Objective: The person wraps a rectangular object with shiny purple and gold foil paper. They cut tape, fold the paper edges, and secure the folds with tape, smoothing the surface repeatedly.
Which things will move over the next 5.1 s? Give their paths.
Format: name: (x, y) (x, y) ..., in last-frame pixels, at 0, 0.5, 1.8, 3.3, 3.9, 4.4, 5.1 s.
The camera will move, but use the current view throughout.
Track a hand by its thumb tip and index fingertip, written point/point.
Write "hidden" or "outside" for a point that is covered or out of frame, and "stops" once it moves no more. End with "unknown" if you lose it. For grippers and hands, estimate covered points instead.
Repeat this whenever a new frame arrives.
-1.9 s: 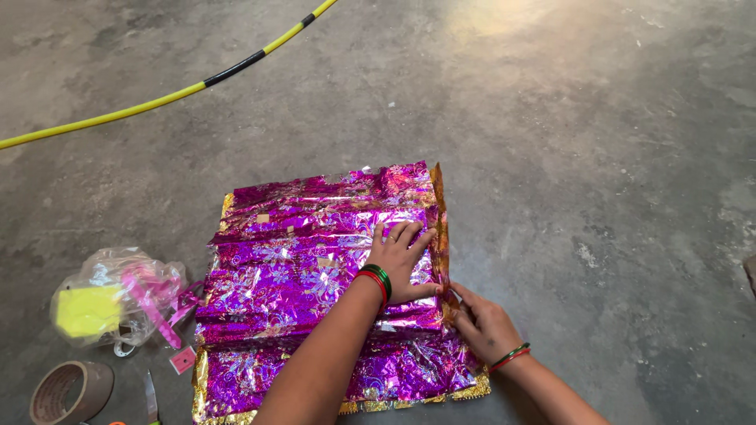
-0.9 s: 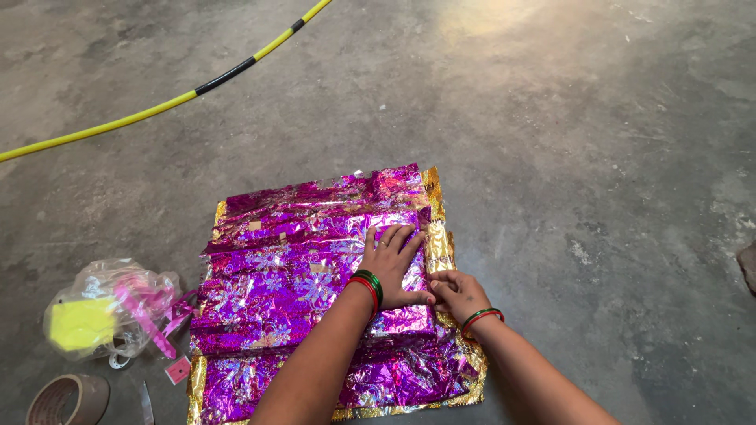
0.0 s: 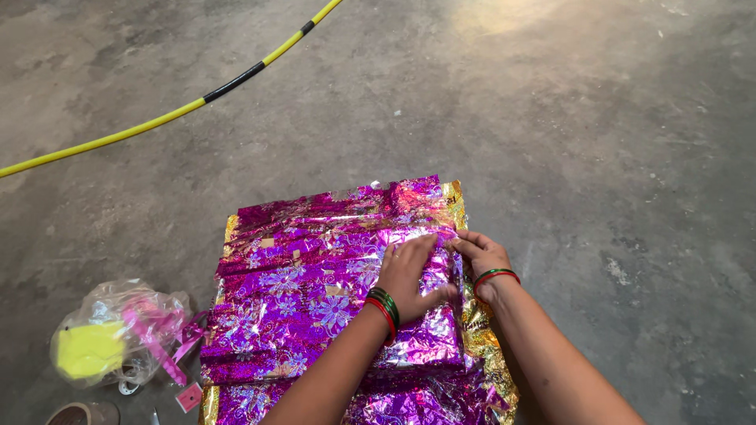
left hand: (454, 292)/(434, 235) (455, 249)/(439, 240) (446, 285)/(417, 230) (447, 284)/(415, 228) (447, 286)/(420, 228) (453, 271)/(448, 234) (456, 283)/(458, 226)
right hand: (459, 241)/(458, 233) (463, 235)/(466, 222) (435, 242)/(440, 236) (446, 233)/(446, 228) (512, 247)/(509, 250) (490, 257)/(487, 260) (459, 259)/(460, 248)

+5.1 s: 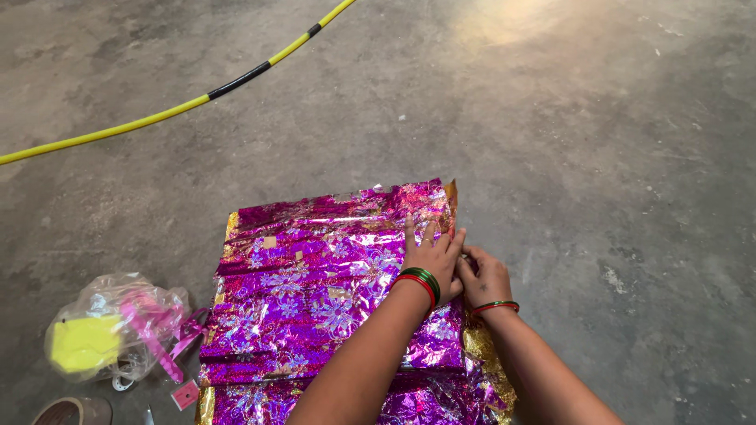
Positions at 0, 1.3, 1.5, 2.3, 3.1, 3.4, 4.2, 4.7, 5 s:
left hand: (457, 282)/(461, 227) (424, 286)/(405, 231) (425, 284)/(407, 228) (456, 228)/(447, 195) (438, 217)/(444, 208) (434, 250)/(437, 247) (450, 267)/(437, 250) (460, 275)/(448, 251) (457, 275)/(451, 235)
right hand: (460, 259)/(461, 249) (444, 263)/(448, 242) (445, 264)/(447, 241) (443, 268)/(445, 266) (448, 271)/(439, 251) (443, 273)/(441, 267) (486, 261)/(484, 245) (474, 268)/(476, 262) (464, 264)/(465, 253)

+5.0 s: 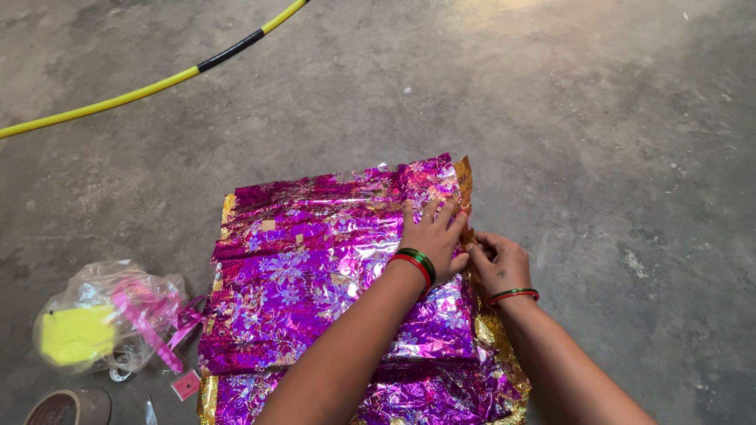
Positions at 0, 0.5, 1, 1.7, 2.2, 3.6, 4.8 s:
purple and gold foil wrapping paper: (347, 297) (366, 298) (355, 299) stops
left hand: (466, 258)/(460, 217) (472, 262)/(460, 213) (468, 267)/(457, 212) (464, 268)/(455, 209) (477, 276)/(452, 203) (465, 250)/(456, 240) (473, 256)/(458, 221)
right hand: (472, 247)/(474, 235) (475, 247)/(478, 234) (468, 244)/(471, 232) (466, 245)/(459, 231) (455, 249)/(461, 234) (486, 237)/(483, 227) (467, 235)/(472, 216)

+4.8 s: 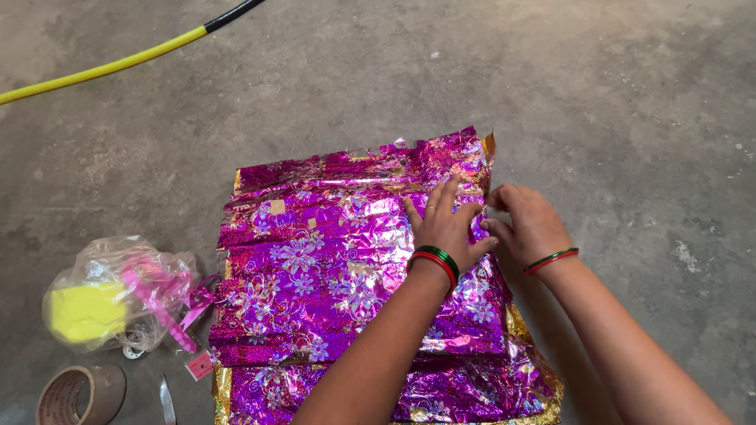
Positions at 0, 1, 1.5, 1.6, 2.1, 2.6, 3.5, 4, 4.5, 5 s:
purple and gold foil wrapping paper: (366, 283) (362, 289) (367, 288) (374, 287) (381, 287) (388, 284) (395, 285) (368, 282) (386, 278) (386, 278)
roll of packing tape: (81, 396) (81, 396) (81, 396) (81, 396) (81, 396) (81, 396) (81, 396) (81, 396) (98, 390) (115, 385)
left hand: (494, 246)/(480, 208) (487, 250)/(471, 222) (472, 270)/(436, 215) (455, 279)/(415, 221) (371, 283)/(327, 229) (338, 281)/(290, 229) (340, 335)/(291, 267) (319, 356)/(294, 266) (203, 365)/(191, 332) (167, 358)/(171, 346)
right hand: (488, 223)/(496, 203) (490, 234)/(471, 255) (478, 255)/(489, 216) (469, 261)/(484, 218) (462, 269)/(480, 215) (454, 297)/(482, 215) (460, 294)/(479, 217) (395, 304)/(398, 233) (266, 339)/(257, 278) (205, 376)/(210, 326)

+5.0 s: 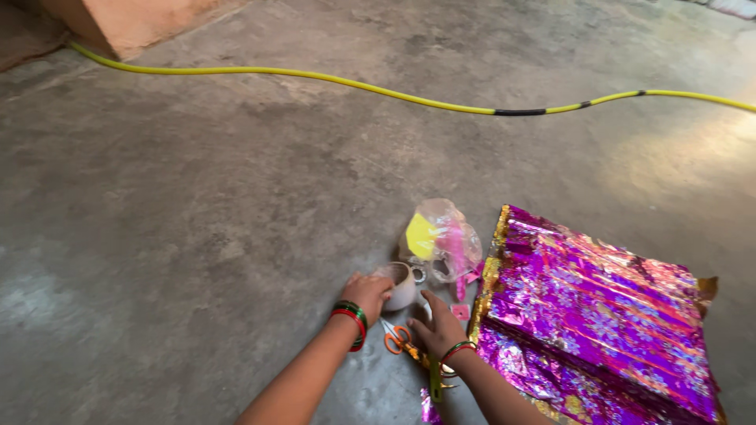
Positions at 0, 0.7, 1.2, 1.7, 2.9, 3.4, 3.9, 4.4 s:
roll of packing tape: (396, 287) (459, 277) (455, 282) (442, 283) (419, 276) (424, 296) (399, 317) (372, 279)
left hand: (388, 292)/(392, 286) (436, 296)/(443, 277) (422, 296)/(446, 290) (456, 304)/(451, 281) (435, 303)/(429, 290) (429, 323)/(433, 310) (380, 330)/(391, 321) (355, 300)/(367, 277)
right hand: (408, 322)/(424, 289) (482, 286)/(492, 260) (489, 268)/(485, 270) (474, 273)/(479, 282) (452, 274)/(461, 277) (473, 253)/(483, 268) (474, 265)/(481, 285) (445, 293)/(454, 313)

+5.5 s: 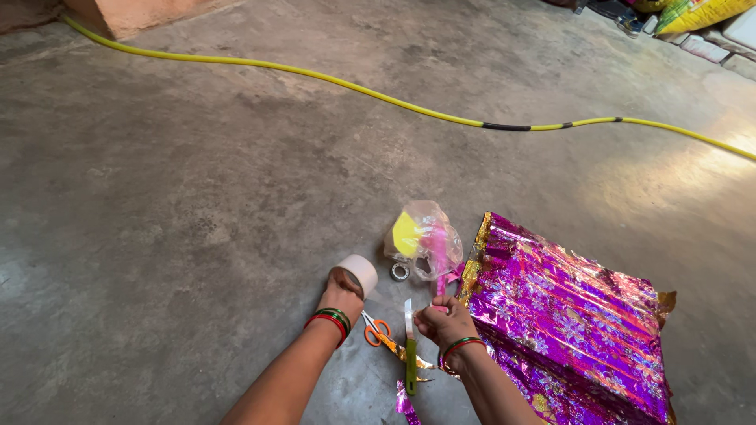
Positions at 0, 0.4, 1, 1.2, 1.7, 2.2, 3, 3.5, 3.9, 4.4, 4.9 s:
small orange-handled scissors: (374, 328) (374, 328) (374, 328) (374, 328) (374, 328) (371, 317) (355, 324) (348, 313) (351, 319) (337, 332) (309, 315)
left hand: (349, 306)/(349, 305) (341, 308)/(340, 297) (341, 312)/(339, 309) (377, 332)/(386, 340) (384, 345)/(384, 341) (368, 336)/(360, 349) (338, 326)/(335, 334) (354, 319)/(359, 313) (349, 328)/(347, 338) (313, 327)/(304, 337) (306, 326)/(298, 335)
right hand: (423, 311)/(433, 302) (435, 289)/(444, 282) (413, 341)/(425, 326) (406, 352)/(413, 338) (400, 354)/(407, 346) (375, 337)/(385, 324) (377, 337)/(374, 335) (358, 340)/(361, 323) (370, 341)/(367, 332) (352, 357)/(345, 344) (341, 342)/(323, 352)

